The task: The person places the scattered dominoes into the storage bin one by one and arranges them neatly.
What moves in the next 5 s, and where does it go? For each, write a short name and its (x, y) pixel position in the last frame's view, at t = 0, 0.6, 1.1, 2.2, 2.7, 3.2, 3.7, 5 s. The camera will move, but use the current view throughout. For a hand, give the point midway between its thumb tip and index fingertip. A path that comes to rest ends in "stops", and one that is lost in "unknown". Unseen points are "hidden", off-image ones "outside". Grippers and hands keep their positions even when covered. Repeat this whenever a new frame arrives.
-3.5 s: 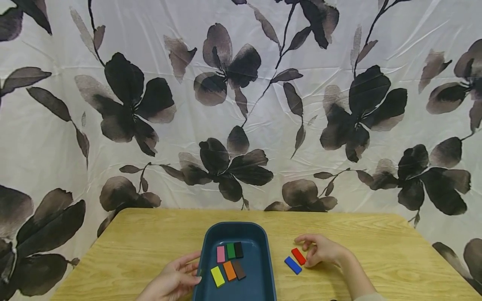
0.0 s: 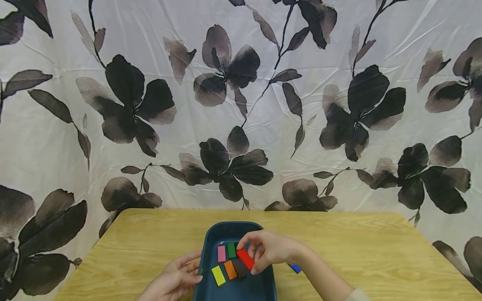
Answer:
red domino: (246, 259) (227, 287) (220, 296) (220, 300) stops
right hand: (239, 259) (222, 286) (219, 294) (220, 289) (246, 252) (280, 247) (289, 256) (286, 264)

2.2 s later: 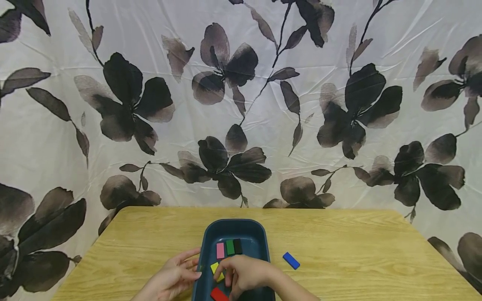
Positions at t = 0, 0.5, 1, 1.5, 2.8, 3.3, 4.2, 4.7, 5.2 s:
blue domino: (291, 261) (291, 261) (291, 261) (291, 261) (291, 260) (288, 250) (278, 244) (268, 245) (262, 247)
right hand: (218, 285) (245, 249) (277, 243) (287, 253) (284, 261) (282, 252) (271, 245) (261, 245) (254, 248)

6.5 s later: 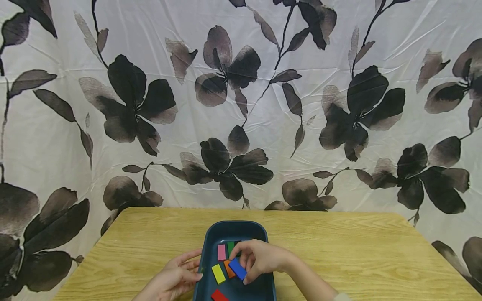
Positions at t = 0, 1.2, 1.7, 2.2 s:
blue domino: (238, 268) (234, 289) stops
right hand: (232, 270) (229, 290) (229, 285) (244, 255)

